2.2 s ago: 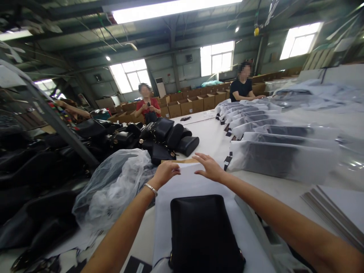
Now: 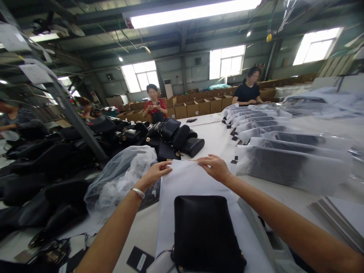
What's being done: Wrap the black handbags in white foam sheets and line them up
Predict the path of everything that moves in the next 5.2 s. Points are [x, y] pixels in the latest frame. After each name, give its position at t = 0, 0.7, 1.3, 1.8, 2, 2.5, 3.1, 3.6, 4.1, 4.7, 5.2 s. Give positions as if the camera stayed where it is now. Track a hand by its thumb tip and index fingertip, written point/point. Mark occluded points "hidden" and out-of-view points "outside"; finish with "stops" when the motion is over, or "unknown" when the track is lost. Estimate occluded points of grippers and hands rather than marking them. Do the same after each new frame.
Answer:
white foam sheet: [192, 184] [193, 184] [202, 212] [202, 223] [208, 228] outside outside [203, 263] [207, 248] [208, 239] [206, 235]
left hand: [172, 169]/[172, 164] [187, 177]/[188, 163] [180, 227]/[187, 225] [187, 247]/[190, 235] [206, 246]/[206, 222] [207, 260]/[208, 234] [207, 261]/[207, 235] outside/[207, 234] [191, 245]/[202, 239] [193, 229]/[198, 230] [196, 222]/[191, 222]
right hand: [200, 163]/[196, 163] [200, 178]/[194, 177] [225, 222]/[211, 217] [229, 236]/[213, 231] [231, 240]/[214, 234] outside outside [222, 252]/[224, 253] [216, 258]/[213, 232] [233, 234]/[220, 229] [221, 219]/[219, 218]

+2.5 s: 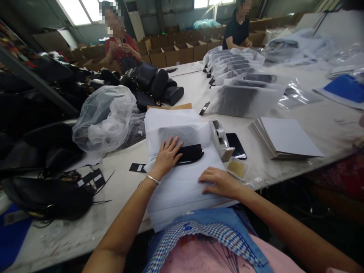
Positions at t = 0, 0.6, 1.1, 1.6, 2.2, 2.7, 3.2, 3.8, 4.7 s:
white foam sheet: [183, 168] [183, 170] [178, 152] [181, 147] stops
left hand: [181, 154]/[183, 143] [181, 153]/[182, 143] [179, 153]/[181, 140] [171, 149]/[179, 145] [173, 141]/[176, 142] [175, 138]/[171, 139] [176, 133]/[179, 129] [182, 144]/[186, 136] [182, 144]/[186, 136]
right hand: [202, 191]/[199, 183] [200, 178]/[199, 179] [190, 146]/[191, 148] [186, 147]/[185, 137] [198, 139]/[190, 139] [192, 135]/[191, 135] [190, 132]/[189, 127] [216, 127]/[215, 121] [235, 147]/[232, 147]

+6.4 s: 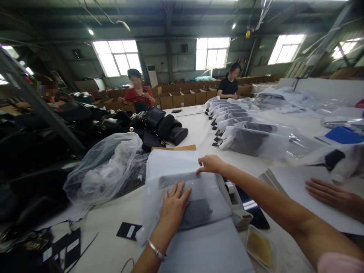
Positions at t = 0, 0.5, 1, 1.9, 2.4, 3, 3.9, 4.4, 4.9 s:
black handbag: [185, 201] [185, 201] [185, 201] [185, 201] [185, 201] [185, 201] [181, 197] [173, 179] [207, 150]
white foam sheet: [187, 201] [186, 202] [186, 202] [183, 202] [182, 202] [184, 200] [182, 194] [172, 179] [204, 151]
left hand: [185, 201]/[191, 189] [186, 201]/[190, 190] [186, 201]/[190, 190] [168, 191]/[177, 176] [167, 190]/[172, 170] [166, 189]/[172, 173] [165, 179]/[163, 167] [133, 185]/[140, 178] [161, 172]/[160, 163]
right hand: [199, 172]/[201, 166] [242, 206]/[241, 208] [256, 227]/[250, 223] [220, 213]/[219, 212] [173, 189]/[176, 185] [180, 171]/[185, 168] [199, 201]/[184, 187] [191, 174]/[181, 167] [218, 148]/[213, 142]

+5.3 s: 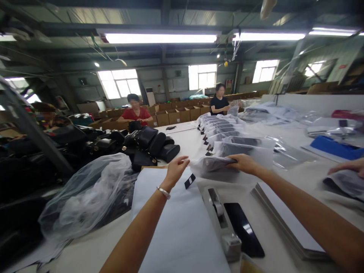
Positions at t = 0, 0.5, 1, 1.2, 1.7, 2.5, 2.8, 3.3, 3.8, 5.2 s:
black handbag: [219, 168] [229, 171] [229, 171] [228, 171] [228, 173] [228, 173] [228, 172] [228, 172] [223, 168] [225, 169]
white foam sheet: [219, 168] [227, 171] [229, 171] [228, 170] [228, 172] [227, 173] [227, 172] [228, 172] [222, 168] [223, 170]
left hand: [190, 161]/[188, 157] [195, 169]/[194, 167] [199, 168]/[197, 165] [199, 169]/[196, 162] [205, 171]/[205, 171] [199, 168]/[201, 168] [195, 167]/[196, 168] [200, 172]/[198, 167] [203, 177]/[201, 173] [200, 180]/[203, 178]
right hand: [227, 165]/[224, 161] [233, 168]/[229, 162] [232, 168]/[230, 163] [232, 167]/[230, 163] [231, 167]/[229, 163] [231, 167]/[230, 164] [231, 167]/[230, 164] [231, 167]/[230, 163] [228, 161]/[224, 155] [200, 178]/[204, 183]

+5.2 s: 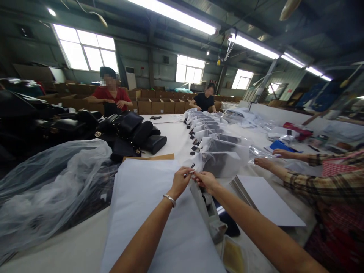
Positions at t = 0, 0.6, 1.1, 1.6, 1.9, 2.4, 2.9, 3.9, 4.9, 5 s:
left hand: [192, 173]/[195, 171] [193, 180]/[196, 172] [195, 170]/[194, 169] [192, 169]/[191, 169] [192, 169]/[191, 169] [191, 168]/[191, 168] [191, 169]/[192, 169] [193, 171]/[192, 172] [153, 202]/[155, 196] [136, 222]/[138, 213]
right hand: [191, 172]/[195, 176] [195, 172]/[195, 174] [193, 174]/[196, 176] [199, 180]/[201, 177] [199, 179]/[200, 176] [198, 177]/[199, 178] [193, 175]/[196, 176] [221, 173]/[219, 171] unknown

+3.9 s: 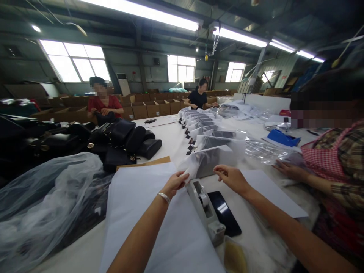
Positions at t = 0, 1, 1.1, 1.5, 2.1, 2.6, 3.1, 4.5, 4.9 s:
black handbag: [209, 162] [227, 163] stops
white foam sheet: [208, 162] [225, 162] stops
black handbag: hidden hidden hidden hidden outside outside outside [150, 240] [150, 240]
white foam sheet: [154, 218] [154, 218] [154, 218] [154, 218] [154, 218] [154, 218] [154, 218] [154, 218] outside
left hand: [187, 172]/[187, 173] [145, 212]/[147, 205] [127, 236]/[129, 226] unknown

